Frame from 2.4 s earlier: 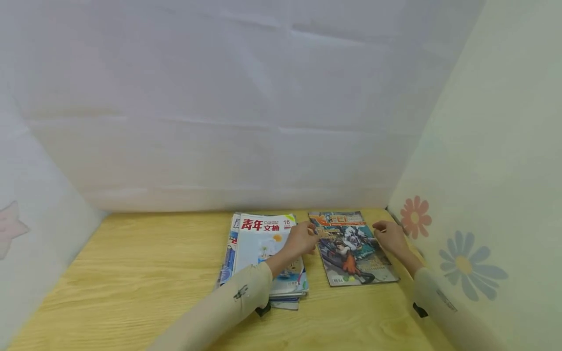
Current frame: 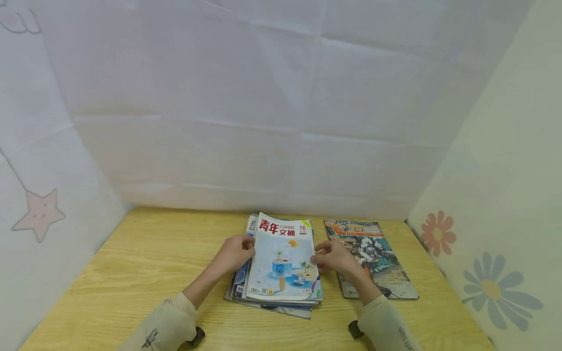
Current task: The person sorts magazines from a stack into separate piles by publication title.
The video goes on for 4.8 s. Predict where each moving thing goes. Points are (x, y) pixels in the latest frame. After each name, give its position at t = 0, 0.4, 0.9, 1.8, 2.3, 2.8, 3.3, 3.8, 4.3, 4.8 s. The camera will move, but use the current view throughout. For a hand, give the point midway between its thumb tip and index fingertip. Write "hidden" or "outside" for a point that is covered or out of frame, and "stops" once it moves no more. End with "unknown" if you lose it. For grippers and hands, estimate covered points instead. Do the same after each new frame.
white magazine with red title and popsicle picture: (283, 256) (285, 257) (285, 255) (251, 243) (205, 242) (188, 246) (185, 248) stops
left hand: (248, 245) (251, 247) (249, 247) (211, 236) (168, 235) (152, 240) (151, 242) (183, 234) (221, 244) (242, 245)
right hand: (305, 254) (307, 254) (309, 254) (277, 236) (234, 236) (215, 241) (214, 243) (231, 242) (262, 249) (290, 252)

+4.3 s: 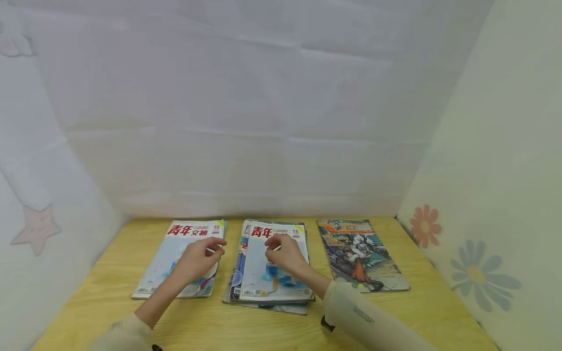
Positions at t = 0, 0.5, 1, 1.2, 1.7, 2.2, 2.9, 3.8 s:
white magazine with red title and popsicle picture: (275, 259) (275, 259) (275, 259) (282, 258) (285, 258) (290, 265) (295, 259) (293, 242)
left hand: (218, 248) (238, 248) (241, 252) (242, 252) (244, 250) (250, 257) (256, 250) (256, 239)
right hand: (258, 251) (285, 252) (299, 255) (299, 257) (301, 258) (304, 257) (311, 247) (312, 235)

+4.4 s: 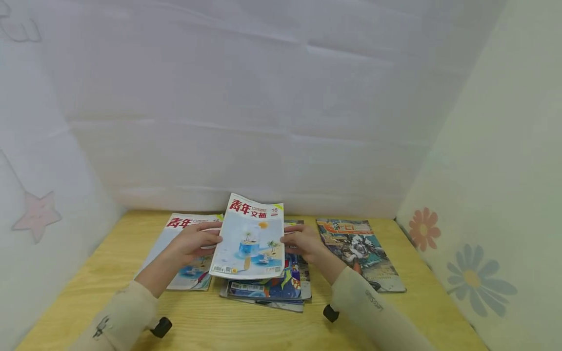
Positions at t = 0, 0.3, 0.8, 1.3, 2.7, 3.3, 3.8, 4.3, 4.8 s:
white magazine with red title and popsicle picture: (251, 236) (227, 238) (187, 240) (182, 247) stops
purple illustrated magazine: (268, 264) (268, 264) (268, 264) (268, 264) (268, 264) (266, 257) (269, 256) (267, 248) (261, 249)
left hand: (214, 230) (192, 231) (157, 236) (149, 243) (226, 248) (230, 250) (237, 248) (235, 243) (227, 244)
right hand: (275, 234) (254, 237) (219, 239) (210, 243) (281, 252) (287, 257) (288, 252) (286, 241) (285, 242)

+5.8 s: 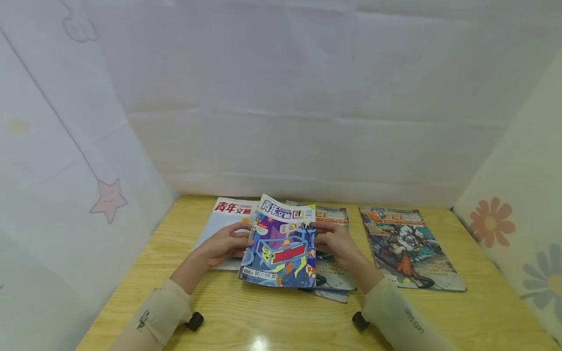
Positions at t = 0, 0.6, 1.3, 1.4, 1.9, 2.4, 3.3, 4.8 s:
purple illustrated magazine: (282, 241) (268, 238) (250, 233) (246, 232) (236, 231) stops
left hand: (246, 235) (234, 233) (215, 228) (212, 228) (202, 226) (202, 223) (219, 217) (272, 238)
right hand: (305, 231) (294, 228) (273, 224) (270, 224) (260, 223) (260, 223) (282, 224) (338, 241)

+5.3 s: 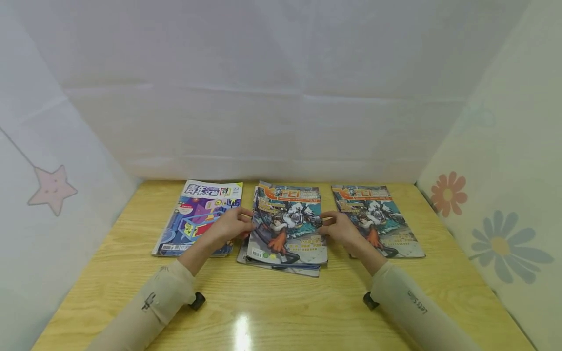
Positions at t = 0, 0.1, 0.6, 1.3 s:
comic magazine with orange title: (287, 222) (287, 223) (288, 221) (313, 215)
left hand: (246, 220) (246, 220) (247, 219) (272, 212)
right hand: (311, 222) (312, 223) (314, 220) (339, 214)

